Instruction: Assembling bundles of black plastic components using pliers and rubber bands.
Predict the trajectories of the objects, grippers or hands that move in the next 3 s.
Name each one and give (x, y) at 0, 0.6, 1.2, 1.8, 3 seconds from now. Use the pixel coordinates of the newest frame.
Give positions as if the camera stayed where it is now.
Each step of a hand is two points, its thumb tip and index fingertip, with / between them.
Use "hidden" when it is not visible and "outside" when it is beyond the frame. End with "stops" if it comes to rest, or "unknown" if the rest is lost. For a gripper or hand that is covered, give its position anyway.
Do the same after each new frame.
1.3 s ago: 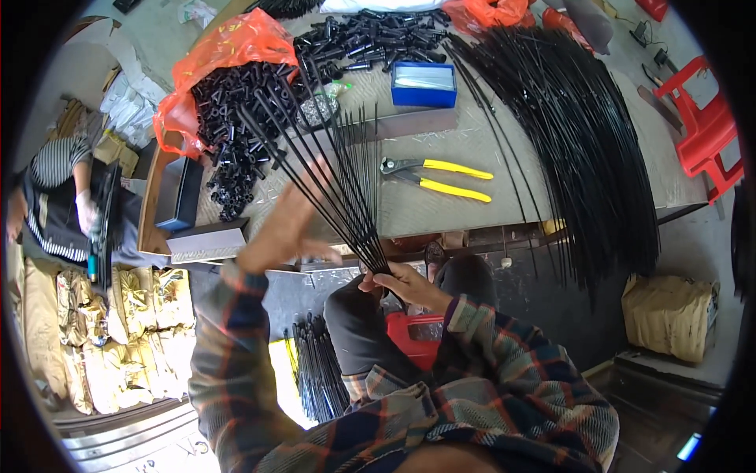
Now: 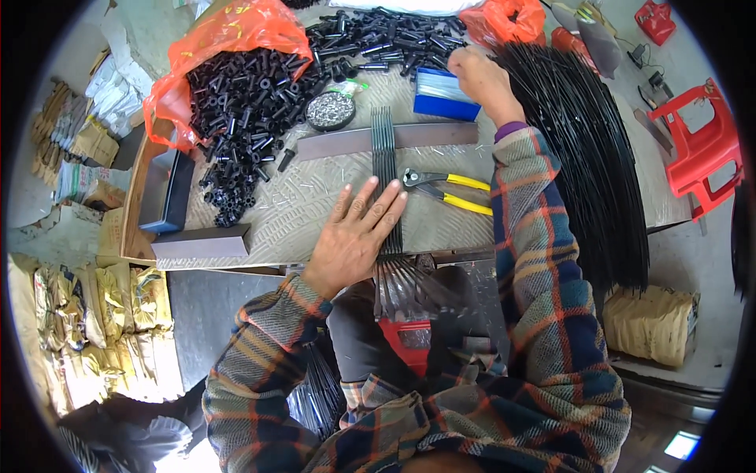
bundle of black umbrella ribs: (389, 219) (381, 229) (386, 230) hidden (384, 238)
thin metal wire: hidden hidden (387, 114) (372, 111) (371, 113)
left hand: (382, 250)/(401, 196) (371, 237)/(390, 195) (375, 235)/(389, 192) unknown
right hand: (452, 72)/(452, 71) (397, 105)/(392, 103) (408, 113)/(391, 111) (393, 112)/(385, 109) (385, 114)/(383, 108)

